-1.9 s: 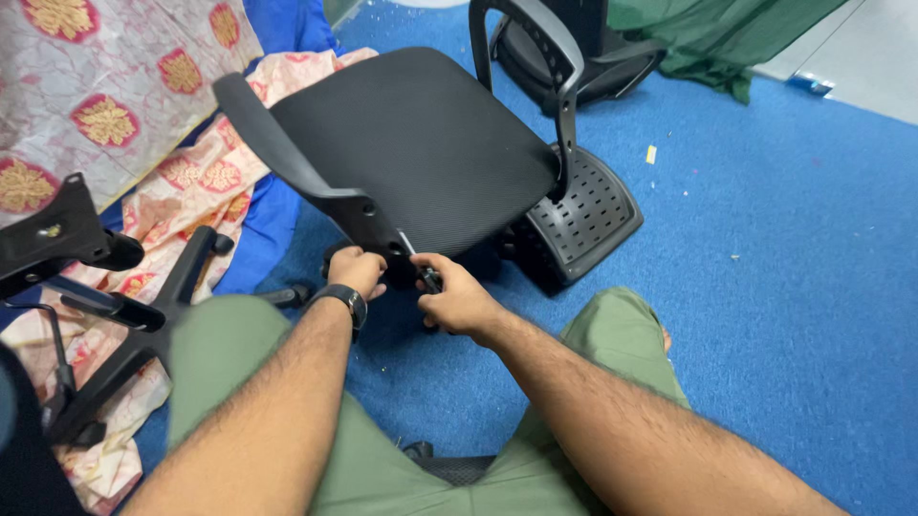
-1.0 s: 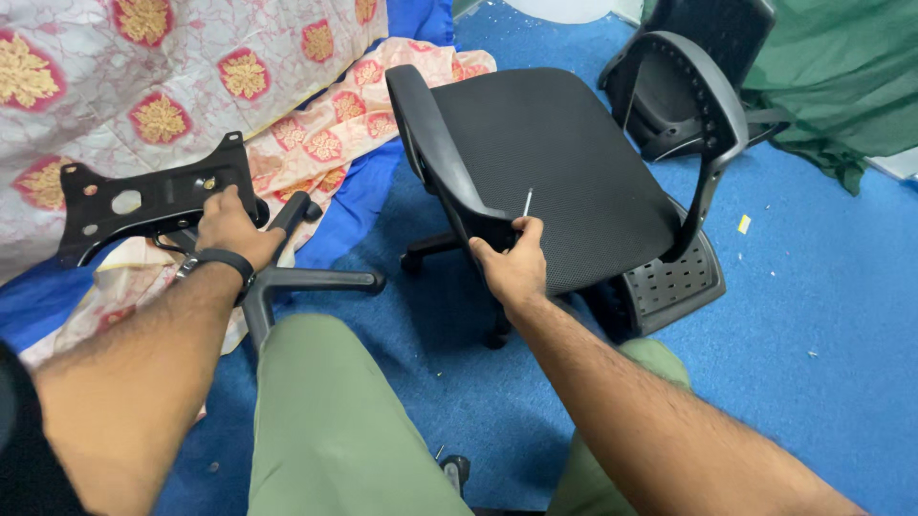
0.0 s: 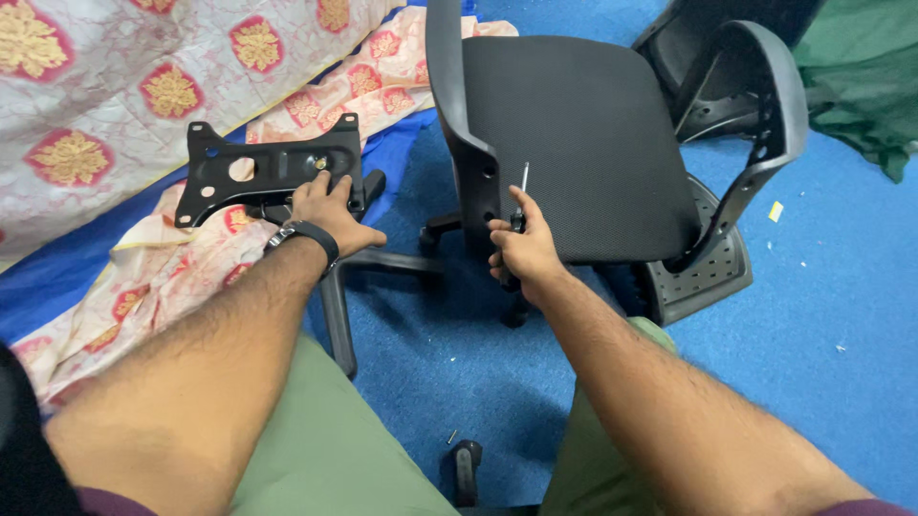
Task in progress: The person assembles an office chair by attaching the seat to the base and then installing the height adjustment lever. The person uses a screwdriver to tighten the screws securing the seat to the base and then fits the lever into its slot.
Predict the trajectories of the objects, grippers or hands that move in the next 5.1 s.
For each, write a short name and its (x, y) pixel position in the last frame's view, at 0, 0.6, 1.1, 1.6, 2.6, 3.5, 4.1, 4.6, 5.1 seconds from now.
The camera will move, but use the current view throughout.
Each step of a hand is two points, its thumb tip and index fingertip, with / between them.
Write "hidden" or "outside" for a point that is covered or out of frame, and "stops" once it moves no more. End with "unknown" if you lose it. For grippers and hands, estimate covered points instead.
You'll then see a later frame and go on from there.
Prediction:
black office chair with armrests: (577, 151) (552, 151) (568, 156) (570, 148) (566, 150) (623, 118) (634, 104) (625, 106) (604, 111)
black-handled screwdriver: (518, 218) (534, 246) (498, 236) (500, 220) (579, 269) (682, 203) (627, 261) (591, 325) (670, 283)
wheeled chair base with black metal mounting plate: (301, 179) (379, 199) (378, 211) (388, 217) (400, 221) stops
left hand: (385, 242)/(344, 175) (439, 273)/(424, 200) (437, 298)/(428, 216) (455, 291)/(434, 216) (473, 212)/(417, 189) (571, 115)/(501, 113) (584, 26)/(559, 58) (586, 14)/(566, 56) (561, 12)/(550, 32)
right hand: (494, 239)/(515, 191) (514, 269)/(528, 234) (461, 244)/(489, 228) (481, 236)/(492, 213) (567, 228)/(563, 248) (698, 160)/(673, 182) (613, 260)/(599, 264) (629, 290)/(587, 303) (694, 251)/(679, 264)

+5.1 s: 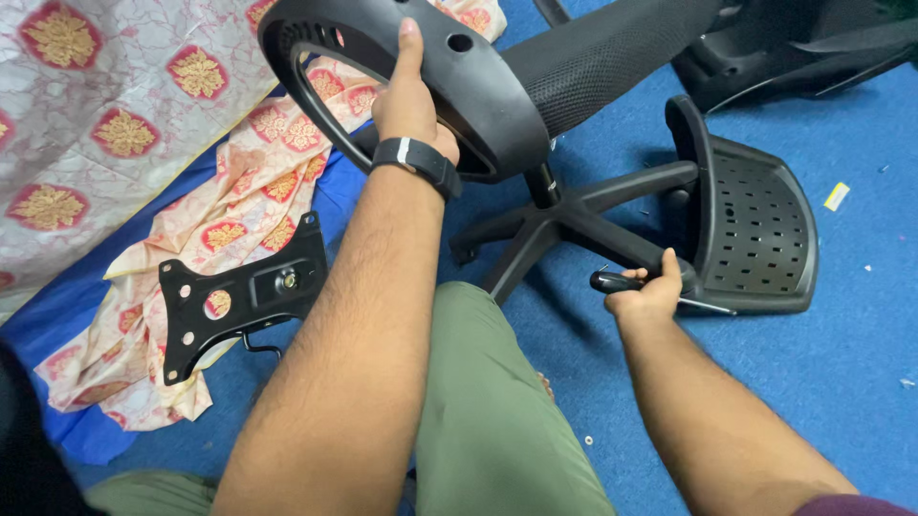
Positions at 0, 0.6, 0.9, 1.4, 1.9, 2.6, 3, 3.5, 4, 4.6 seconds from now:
black office chair with armrests: (524, 107) (491, 99) (490, 100) (493, 105) (470, 116) (445, 137) (426, 154) (421, 144) (422, 171) (416, 204)
black-handled screwdriver: (645, 290) (671, 243) (626, 281) (536, 298) (570, 299) (565, 283) (557, 272) (550, 266) (620, 193) (608, 224)
left hand: (405, 15)/(422, 32) (441, 12)/(449, 24) (444, 12)/(442, 33) (475, 33)/(464, 48) (518, 55)/(507, 23) (440, 16)/(431, 7) (438, 252)/(426, 218) (395, 286)/(376, 254) (382, 288)/(340, 248) (392, 264)/(381, 262)
right hand: (672, 249)/(655, 265) (697, 193)/(680, 211) (598, 250)/(601, 261) (504, 312)/(530, 323) (544, 310)/(571, 319) (539, 297)/(570, 297) (538, 291)/(565, 294) (541, 284)/(569, 272) (604, 230)/(629, 205) (585, 239)/(592, 232)

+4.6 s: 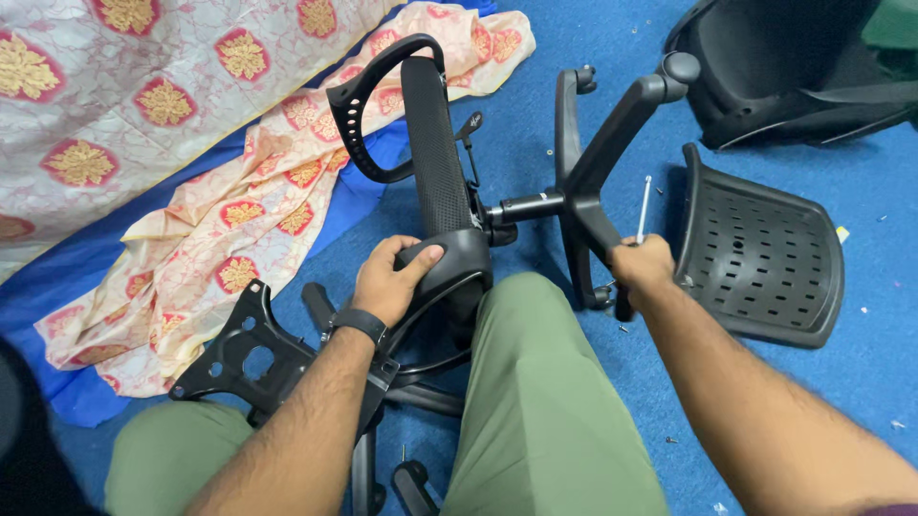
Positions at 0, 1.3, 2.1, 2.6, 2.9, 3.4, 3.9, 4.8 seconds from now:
black office chair with armrests: (459, 201) (445, 189) (473, 189) (477, 175) (520, 190) (592, 197) (590, 214) (316, 239)
black-handled screwdriver: (638, 244) (522, 233) (572, 218) (633, 178) (688, 172) (770, 152) (794, 162) (467, 81)
wheeled chair base with black metal mounting plate: (301, 376) (301, 376) (313, 350) (285, 344) (294, 341) (432, 420) stops
left hand: (435, 255)/(420, 252) (377, 278)/(384, 304) (398, 411)/(369, 292) (387, 344)/(354, 254) (402, 326)/(370, 239) (464, 297)/(433, 217) (503, 359)/(449, 290) (500, 391)/(478, 364)
right hand: (615, 255)/(621, 249) (513, 222)/(506, 224) (549, 194)/(538, 201) (616, 149)/(605, 164) (672, 137)/(656, 152) (771, 141)/(756, 146) (780, 136)/(771, 140) (422, 66)/(436, 53)

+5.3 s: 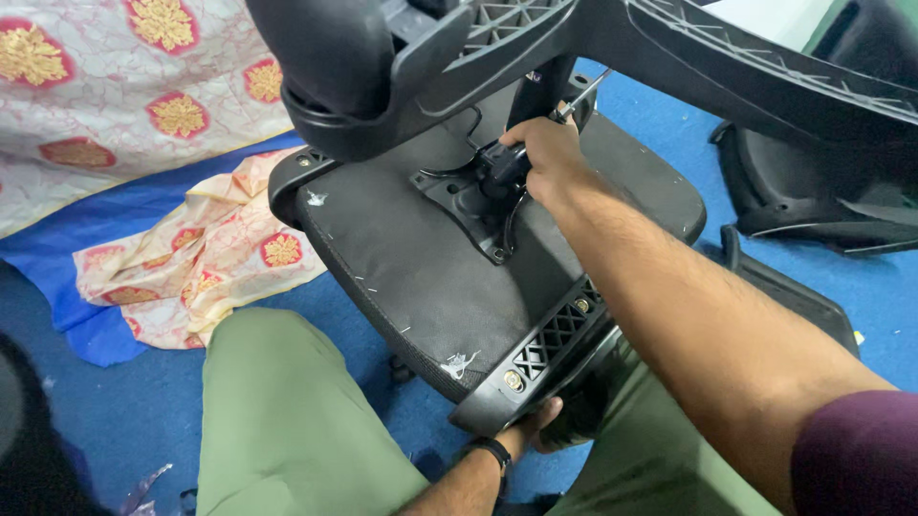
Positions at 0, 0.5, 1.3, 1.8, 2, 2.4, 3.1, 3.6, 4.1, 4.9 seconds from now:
black office chair with armrests: (480, 208) (498, 208) (537, 236) (544, 263) (543, 252) stops
black-handled screwdriver: (542, 132) (550, 140) (585, 250) (580, 298) (579, 298) (554, 261) (488, 306) (485, 299) (499, 305) (501, 325)
left hand: (556, 402)/(556, 402) (590, 457)/(579, 418) (497, 296)/(483, 243) (491, 363)/(476, 298) (484, 323)/(467, 249) (511, 342)/(516, 323) (487, 362)/(489, 348) (487, 359)/(481, 342) (494, 367)/(469, 352) (521, 346)/(489, 298)
right hand: (508, 134)/(525, 102) (522, 161)/(529, 116) (577, 282)/(563, 225) (606, 343)/(576, 274) (608, 337)/(574, 283) (568, 295)/(618, 192) (511, 350)/(498, 267) (502, 345)/(488, 267) (482, 339)/(504, 281) (476, 365)/(491, 308)

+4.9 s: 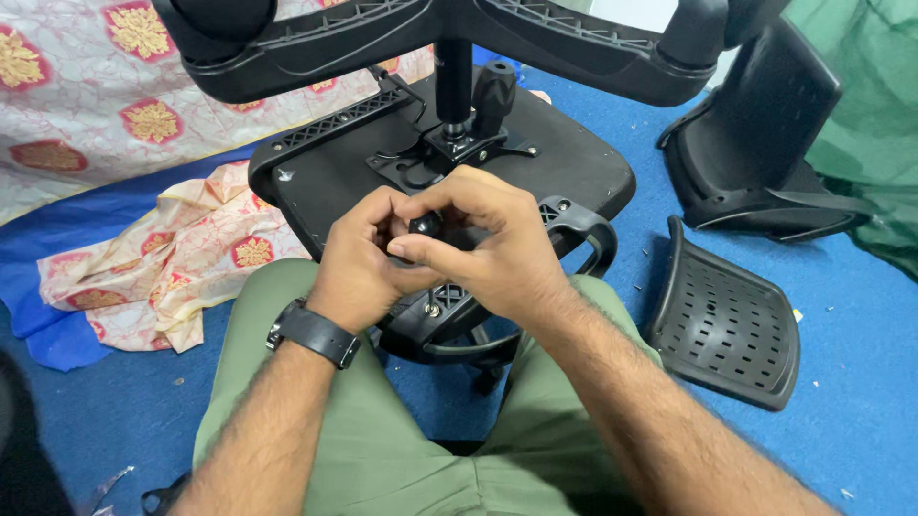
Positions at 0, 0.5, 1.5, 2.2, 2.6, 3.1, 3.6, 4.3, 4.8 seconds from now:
black-handled screwdriver: (426, 236) (430, 237) (483, 237) (472, 240) (486, 234) (470, 238) (460, 243) (463, 246) (469, 245)
left hand: (451, 266)/(421, 225) (444, 280)/(436, 266) (450, 273)/(427, 297) (448, 276)/(415, 301) (449, 280)/(428, 307) (444, 278)/(422, 300) (445, 273)/(434, 289) (444, 279)/(417, 296) (429, 263)/(412, 220)
right hand: (398, 253)/(409, 210) (409, 249)/(425, 209) (469, 185)/(469, 224) (465, 171)/(458, 222) (487, 161)/(498, 190) (426, 218)/(498, 213) (448, 231)/(452, 206) (445, 247)/(471, 217) (444, 242)/(472, 207)

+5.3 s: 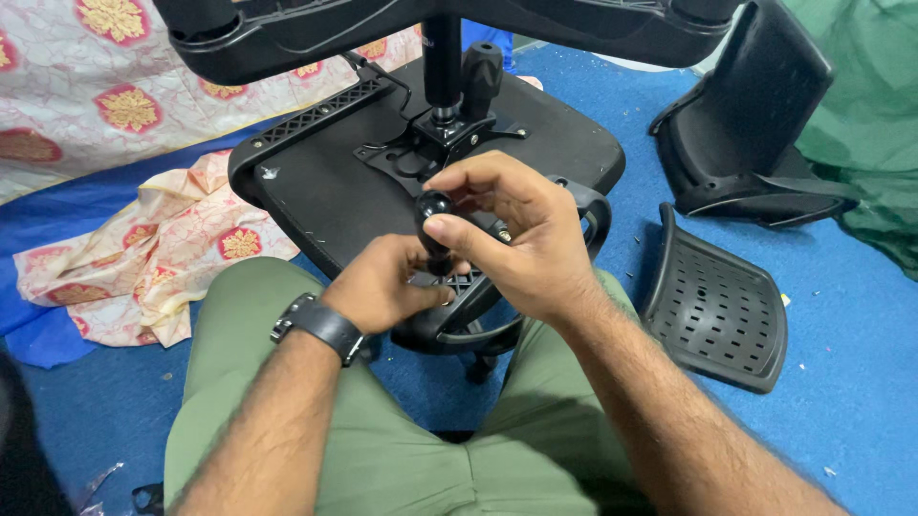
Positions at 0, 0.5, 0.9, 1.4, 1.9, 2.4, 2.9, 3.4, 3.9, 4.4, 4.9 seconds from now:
black-handled screwdriver: (436, 232) (446, 231) (453, 233) (447, 230) (456, 225) (452, 225) (453, 227) (452, 228) (443, 228) (456, 222) (442, 230)
left hand: (458, 298)/(466, 268) (467, 258)/(451, 226) (442, 243)/(454, 179) (443, 246)/(448, 179) (454, 249)/(461, 156) (463, 252)/(440, 130) (467, 250)/(431, 138) (454, 252)/(439, 168) (448, 252)/(442, 183) (447, 265)/(450, 174) (446, 272)/(450, 170)
right hand: (440, 231)/(442, 196) (437, 253)/(434, 211) (441, 239)/(449, 195) (455, 231)/(445, 191) (463, 230)/(465, 194) (448, 238)/(454, 194) (435, 246)/(447, 202) (435, 251)/(454, 201) (427, 253)/(451, 196) (433, 247)/(461, 198) (443, 244)/(458, 200)

